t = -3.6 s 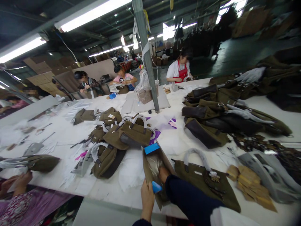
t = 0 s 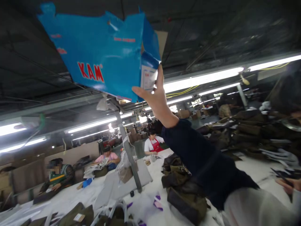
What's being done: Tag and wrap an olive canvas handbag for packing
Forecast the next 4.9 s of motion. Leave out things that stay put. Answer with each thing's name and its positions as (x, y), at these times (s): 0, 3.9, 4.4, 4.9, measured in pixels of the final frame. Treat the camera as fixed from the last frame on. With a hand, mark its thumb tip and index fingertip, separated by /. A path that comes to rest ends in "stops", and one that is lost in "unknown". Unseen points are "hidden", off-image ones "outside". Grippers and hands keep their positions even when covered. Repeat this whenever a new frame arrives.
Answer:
right hand: (134, 88)/(159, 65) outside outside outside

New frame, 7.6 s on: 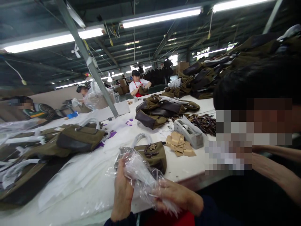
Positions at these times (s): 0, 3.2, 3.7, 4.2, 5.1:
bundle of white plastic tag fasteners: (142, 176) hidden hidden (138, 163) (141, 144)
right hand: (154, 194)/(157, 203) (137, 197)/(137, 196) (134, 183)/(134, 185) (153, 145)/(150, 136) (162, 141)/(160, 141)

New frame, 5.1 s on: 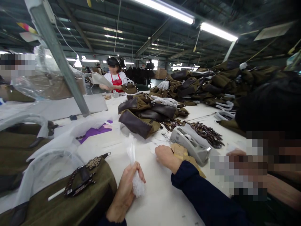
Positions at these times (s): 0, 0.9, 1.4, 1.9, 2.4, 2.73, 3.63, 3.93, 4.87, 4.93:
bundle of white plastic tag fasteners: (135, 168) (142, 171) (142, 174) (134, 167) (139, 175) (141, 181) (139, 190) (141, 192) (136, 190) (136, 191)
white wrapping strip: (153, 148) (151, 173) (141, 160) (141, 165) (142, 169) (142, 174) (134, 179) (137, 176) (136, 183) (136, 184)
left hand: (138, 163)/(140, 172) (145, 168)/(146, 178) (148, 167)/(150, 168) (139, 162)/(143, 176) (144, 165)/(146, 184) unknown
right hand: (160, 157)/(157, 156) (143, 165)/(141, 160) (144, 163)/(147, 166) (144, 165)/(147, 168) (143, 170)/(146, 174) (144, 177)/(149, 179) (141, 177)/(141, 177) (138, 176)/(140, 178) (138, 182)/(140, 183) (139, 183)/(140, 184)

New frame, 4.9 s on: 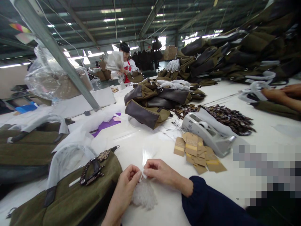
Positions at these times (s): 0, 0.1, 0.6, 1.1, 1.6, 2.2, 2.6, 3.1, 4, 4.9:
white wrapping strip: (143, 175) (143, 175) (143, 175) (143, 173) (142, 171) (142, 171) (142, 171) (142, 172) (138, 171) (136, 168)
left hand: (142, 171)/(140, 177) (142, 171)/(140, 177) (143, 170)/(141, 177) (143, 170)/(141, 170) (142, 169)/(138, 167) (141, 169)/(137, 166) (140, 169)/(136, 165) (139, 170)/(134, 166) (134, 163)/(130, 165) (138, 166)/(137, 174)
right hand: (146, 174)/(147, 175) (146, 176)/(148, 176) (149, 178)/(149, 178) (144, 173)/(148, 173) (144, 171)/(149, 168) (144, 173)/(151, 171) (141, 173)/(148, 172) (145, 172)/(150, 175) stops

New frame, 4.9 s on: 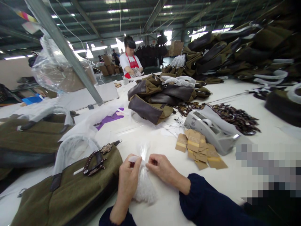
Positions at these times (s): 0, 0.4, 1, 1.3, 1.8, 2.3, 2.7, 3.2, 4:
bundle of white plastic tag fasteners: (143, 174) (144, 179) (150, 177) (161, 197) outside outside outside (185, 176) (183, 182)
white wrapping strip: (138, 161) (143, 163) (149, 162) (157, 180) outside outside (165, 211) (180, 167) (181, 177)
left hand: (141, 158)/(139, 165) (145, 161)/(140, 170) (130, 171)/(133, 155) (165, 190)/(165, 182) outside outside (178, 212)/(170, 196) (192, 168)/(183, 161) (202, 189)/(183, 171)
right hand: (148, 165)/(152, 168) (145, 169)/(148, 170) (157, 152)/(159, 156) (161, 169)/(163, 178) (186, 203)/(193, 210) (213, 204)/(200, 193) (199, 197)/(192, 191) (216, 170)/(208, 168) (215, 167)/(212, 155)

